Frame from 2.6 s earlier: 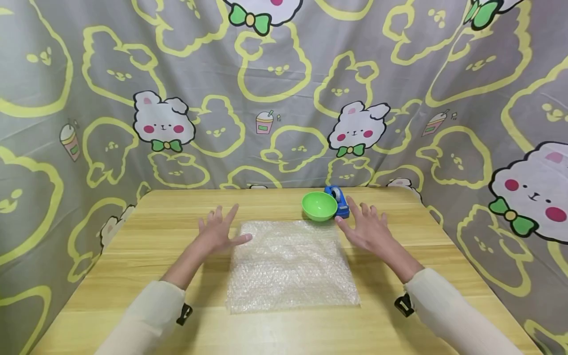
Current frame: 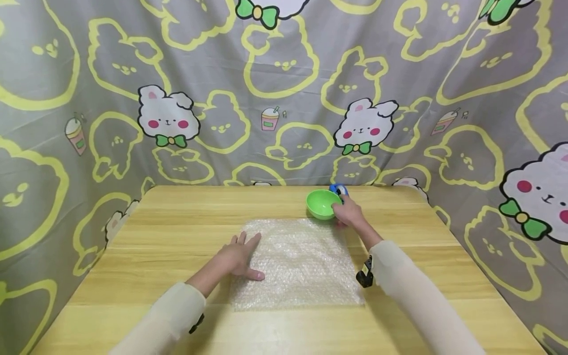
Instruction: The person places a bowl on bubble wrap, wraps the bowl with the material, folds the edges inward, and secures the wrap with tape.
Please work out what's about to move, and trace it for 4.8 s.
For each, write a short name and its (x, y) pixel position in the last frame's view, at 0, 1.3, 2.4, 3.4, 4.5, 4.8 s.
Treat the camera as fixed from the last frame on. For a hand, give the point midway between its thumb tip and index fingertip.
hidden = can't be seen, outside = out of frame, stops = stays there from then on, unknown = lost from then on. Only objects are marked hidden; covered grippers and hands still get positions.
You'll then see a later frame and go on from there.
green plastic bowl: (324, 204) (324, 203) (299, 227) (296, 243) stops
right hand: (340, 200) (342, 200) (315, 220) (312, 235) (299, 240) (301, 243)

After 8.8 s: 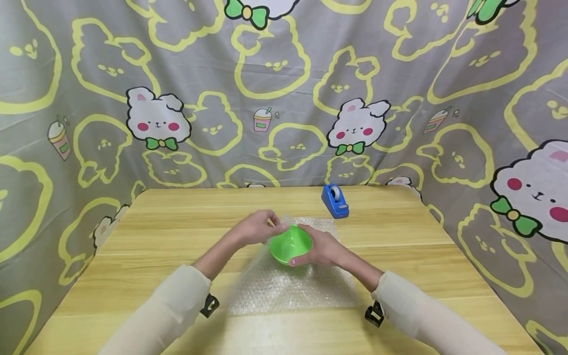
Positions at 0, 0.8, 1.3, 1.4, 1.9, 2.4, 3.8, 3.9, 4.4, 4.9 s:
left hand: (282, 229) (277, 239) (281, 240) (281, 240) (282, 239) (283, 240) stops
right hand: (295, 245) (294, 245) (294, 244) (294, 245) (294, 244) (294, 244) (294, 244) (294, 244) (293, 244) (299, 234)

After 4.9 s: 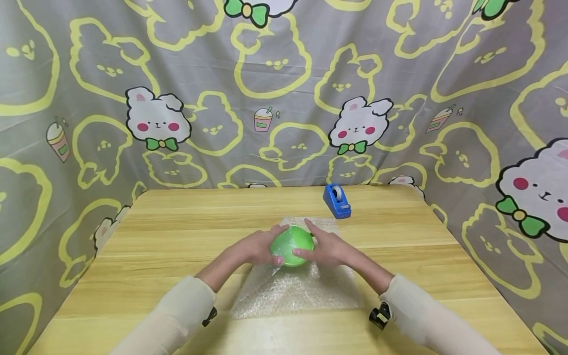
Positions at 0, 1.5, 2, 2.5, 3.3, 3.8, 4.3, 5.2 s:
right hand: (301, 235) (322, 226) (309, 230) (305, 230) (305, 232) (304, 235) (305, 235) (309, 233)

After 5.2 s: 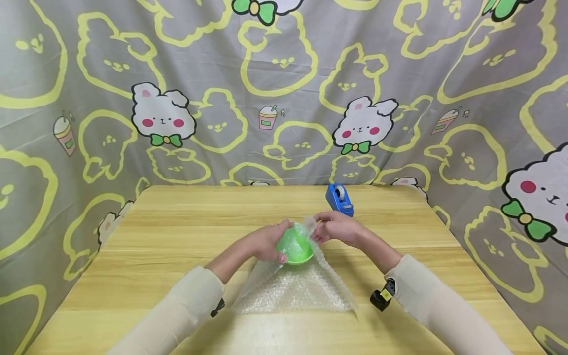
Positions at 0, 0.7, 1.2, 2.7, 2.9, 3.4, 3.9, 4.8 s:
right hand: (312, 232) (303, 228) (304, 230) (312, 233) (313, 234) (320, 247) (326, 256) (323, 265)

